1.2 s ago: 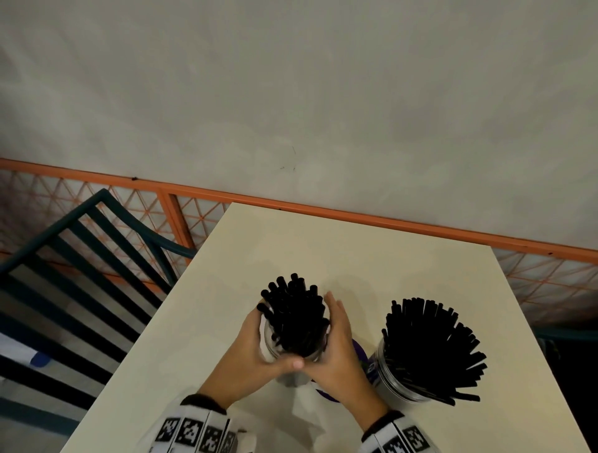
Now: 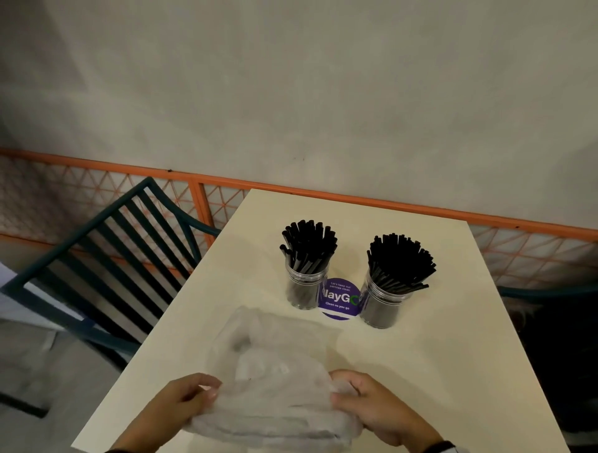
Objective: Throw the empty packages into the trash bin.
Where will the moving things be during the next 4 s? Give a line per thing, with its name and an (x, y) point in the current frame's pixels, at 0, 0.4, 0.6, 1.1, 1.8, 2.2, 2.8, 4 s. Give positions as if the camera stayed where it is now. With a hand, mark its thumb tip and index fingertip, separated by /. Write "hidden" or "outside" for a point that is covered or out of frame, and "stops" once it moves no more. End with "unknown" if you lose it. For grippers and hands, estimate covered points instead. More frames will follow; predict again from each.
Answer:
whitish empty plastic package: (276, 403) outside outside (248, 436) (202, 416) (187, 360) (203, 376) outside
translucent empty plastic package: (276, 334) (276, 334) (276, 334) (276, 334) (276, 334) (276, 334) (266, 426) outside
left hand: (217, 394)/(222, 394) (244, 449)/outside outside/(281, 394) (236, 400)/(248, 390) (225, 433)/(231, 391) (204, 364)/(203, 369) (204, 393)/(224, 367) outside
right hand: (322, 396)/(316, 385) (363, 422)/(351, 435) (356, 422)/(341, 439) outside/(279, 439) (214, 406)/(211, 375) (281, 361)/(281, 348) (294, 424)/(287, 397) outside

